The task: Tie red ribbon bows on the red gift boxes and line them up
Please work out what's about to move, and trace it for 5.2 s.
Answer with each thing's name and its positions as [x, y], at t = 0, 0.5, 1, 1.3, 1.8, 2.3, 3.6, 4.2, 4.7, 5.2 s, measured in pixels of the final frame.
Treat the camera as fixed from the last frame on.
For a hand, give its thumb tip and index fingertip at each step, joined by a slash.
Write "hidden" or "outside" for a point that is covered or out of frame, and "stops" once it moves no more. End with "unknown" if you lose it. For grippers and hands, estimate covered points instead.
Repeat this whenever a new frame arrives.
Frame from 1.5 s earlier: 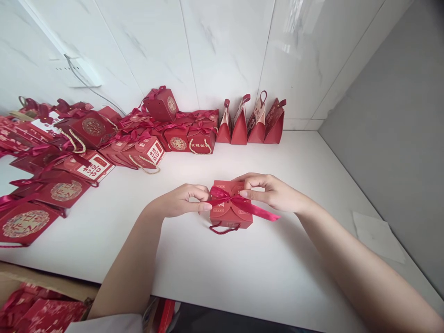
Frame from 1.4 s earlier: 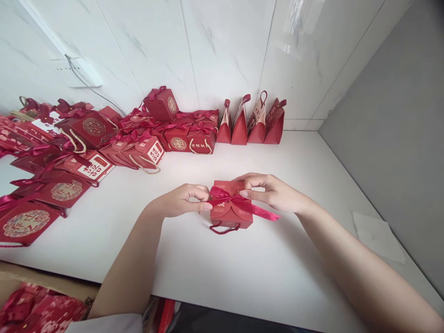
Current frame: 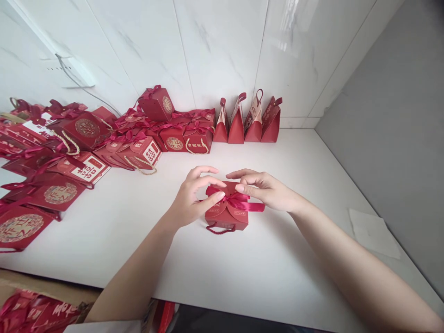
red gift box with ribbon bow and cord handles: [228, 206] [229, 206] [229, 205] [229, 204] [227, 204] [225, 206] [220, 207] [222, 203] [224, 182] [229, 174]
left hand: [223, 193]/[225, 188] [228, 197]/[228, 199] [226, 198]/[227, 197] [212, 189]/[212, 187] [212, 194]/[207, 194] [211, 203]/[203, 207] [216, 189]/[209, 202] [206, 228]/[215, 175] [220, 199]/[212, 162] [225, 194]/[212, 161]
right hand: [237, 186]/[243, 200] [236, 189]/[249, 196] [236, 181]/[240, 188] [251, 170]/[249, 178] [255, 212]/[260, 216] [250, 204]/[261, 207] [246, 220]/[254, 233] [246, 232]/[231, 188] [235, 196]/[237, 161] unknown

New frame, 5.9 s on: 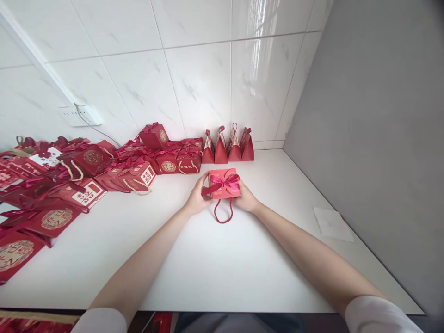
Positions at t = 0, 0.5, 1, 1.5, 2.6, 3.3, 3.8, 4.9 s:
red gift box with ribbon bow and cord handles: [224, 184] [215, 181] stops
left hand: [218, 199]/[208, 172] [205, 183]/[211, 179] [203, 182]/[207, 173] stops

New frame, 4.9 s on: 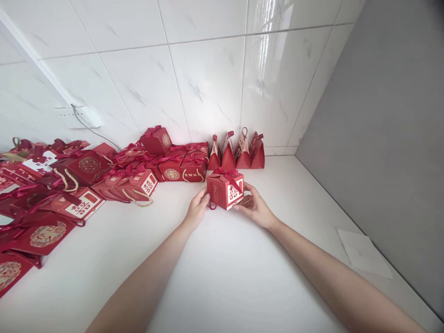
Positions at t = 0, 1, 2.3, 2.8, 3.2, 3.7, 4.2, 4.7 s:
red gift box with ribbon bow and cord handles: [225, 190] [225, 187] [214, 183] [215, 184] [225, 190] [227, 191] [234, 203] [227, 199]
left hand: [210, 193]/[212, 184] [214, 196]/[212, 185] [193, 186]/[218, 194] [194, 187]/[220, 193] [217, 204]/[211, 186] [225, 212]/[212, 188] [209, 202]/[218, 196] [220, 216]/[217, 187]
right hand: [237, 206]/[242, 182] [236, 205]/[241, 182] [236, 212]/[230, 207] [236, 212]/[230, 207] [238, 207]/[238, 187] [237, 207]/[237, 192] [243, 199]/[244, 189] [254, 199]/[252, 193]

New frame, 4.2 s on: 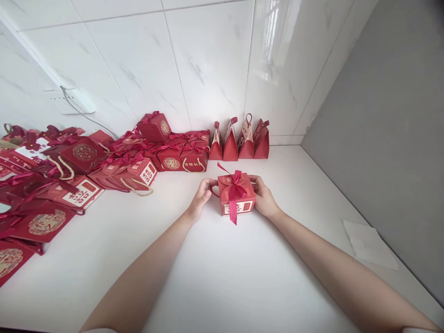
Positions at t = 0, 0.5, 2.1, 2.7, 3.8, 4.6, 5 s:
red gift box with ribbon bow and cord handles: [236, 193] [229, 189] [220, 190] [222, 191] [231, 200] stops
left hand: [210, 192]/[219, 185] [222, 206]/[218, 176] unknown
right hand: [245, 189]/[246, 179] [256, 190]/[254, 183] [258, 181]/[256, 186] [253, 182]/[246, 193] [248, 171]/[250, 179] [225, 167]/[228, 170] [210, 177]/[204, 168]

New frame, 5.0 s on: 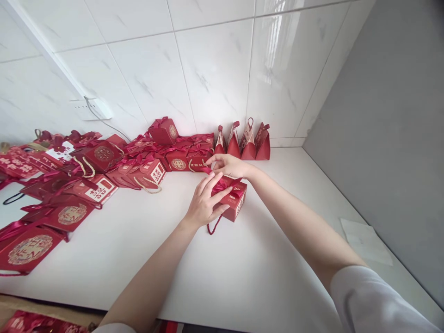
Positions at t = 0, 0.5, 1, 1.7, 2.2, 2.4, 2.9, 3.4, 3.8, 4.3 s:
right hand: [213, 175]/[208, 167] [233, 170]/[235, 163] [236, 172]/[234, 173] [240, 169]/[239, 164] [235, 185]/[229, 185] [235, 184]/[235, 183] [241, 187]/[242, 183] [237, 185]/[239, 187] [233, 184]/[238, 183] [238, 173]/[244, 171]

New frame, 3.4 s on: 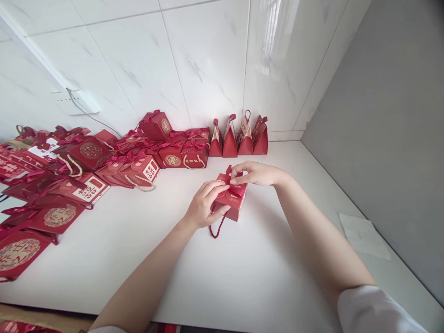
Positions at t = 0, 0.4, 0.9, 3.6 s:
right hand: [233, 183]/[235, 185] [229, 181]/[234, 180] [234, 169]/[240, 167] [253, 174]/[256, 176]

